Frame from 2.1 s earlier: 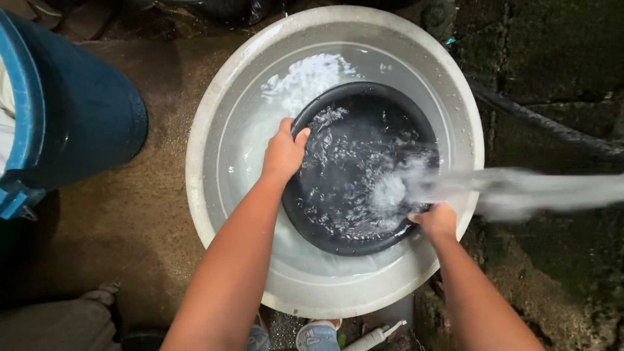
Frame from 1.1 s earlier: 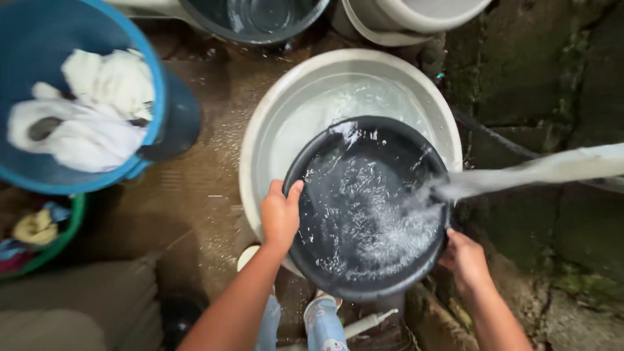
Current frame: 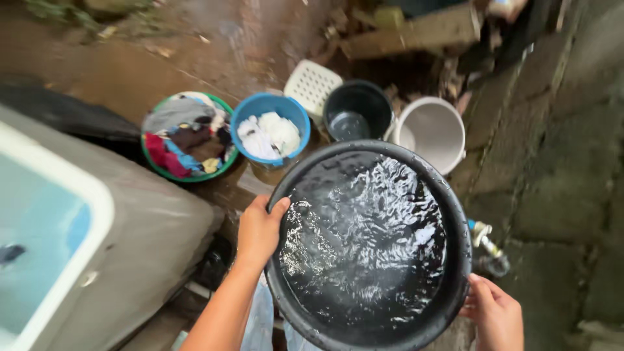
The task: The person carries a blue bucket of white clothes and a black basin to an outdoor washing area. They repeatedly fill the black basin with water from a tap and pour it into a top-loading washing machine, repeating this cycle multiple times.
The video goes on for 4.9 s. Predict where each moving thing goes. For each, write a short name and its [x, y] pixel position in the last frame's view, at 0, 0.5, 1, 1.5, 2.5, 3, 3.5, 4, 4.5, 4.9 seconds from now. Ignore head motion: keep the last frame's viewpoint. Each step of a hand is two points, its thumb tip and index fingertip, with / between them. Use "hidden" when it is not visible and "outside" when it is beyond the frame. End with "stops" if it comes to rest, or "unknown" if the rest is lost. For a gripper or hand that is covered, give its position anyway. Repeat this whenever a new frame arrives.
black plastic basin: [369, 246] [262, 200] [82, 185] [54, 151] [16, 125] outside outside outside outside [54, 90]
left hand: [285, 199]/[277, 204] [116, 182]/[122, 192] outside outside outside outside outside outside outside outside
right hand: [474, 279]/[466, 277] [402, 178]/[387, 185] [204, 118]/[203, 131] [139, 108]/[144, 96] [45, 72]/[51, 53] outside outside outside outside [159, 114]/[165, 86]

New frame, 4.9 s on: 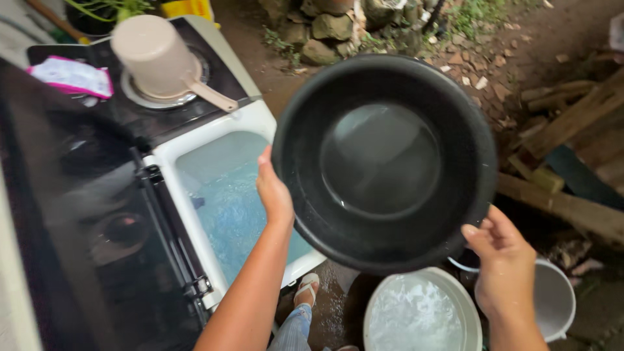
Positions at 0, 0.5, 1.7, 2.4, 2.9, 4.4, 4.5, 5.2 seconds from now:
black plastic basin: [384, 164] [447, 260] outside [440, 320] [451, 326] [455, 333] [455, 334] [465, 337]
left hand: [264, 158]/[275, 147] [412, 202]/[402, 186] [432, 325]/[427, 303] [464, 290]/[464, 279] [492, 320]/[494, 304] [459, 306]/[466, 297] [457, 305]/[464, 296] [446, 302]/[462, 291]
right hand: [467, 230]/[477, 207] [488, 328]/[483, 323] outside outside outside outside outside outside

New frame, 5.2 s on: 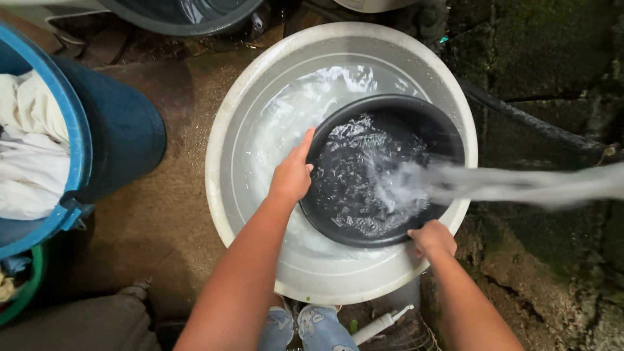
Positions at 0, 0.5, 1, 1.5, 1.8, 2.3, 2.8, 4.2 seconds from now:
black plastic basin: [380, 171] [378, 178] [369, 162] [372, 163] [370, 167] [366, 165] [366, 165] [361, 169]
left hand: [310, 168]/[311, 128] [309, 185]/[296, 162] [305, 183]/[293, 166] [307, 183]/[293, 166] [307, 179]/[293, 161] [307, 158]/[299, 130] [331, 179]/[334, 158] [313, 141]/[302, 123]
right hand: [410, 231]/[420, 241] [412, 169]/[409, 167] [418, 154]/[410, 151] [423, 177]/[419, 166] [424, 197]/[435, 182] [417, 196]/[436, 192] [412, 211]/[435, 200] [402, 214]/[417, 211]

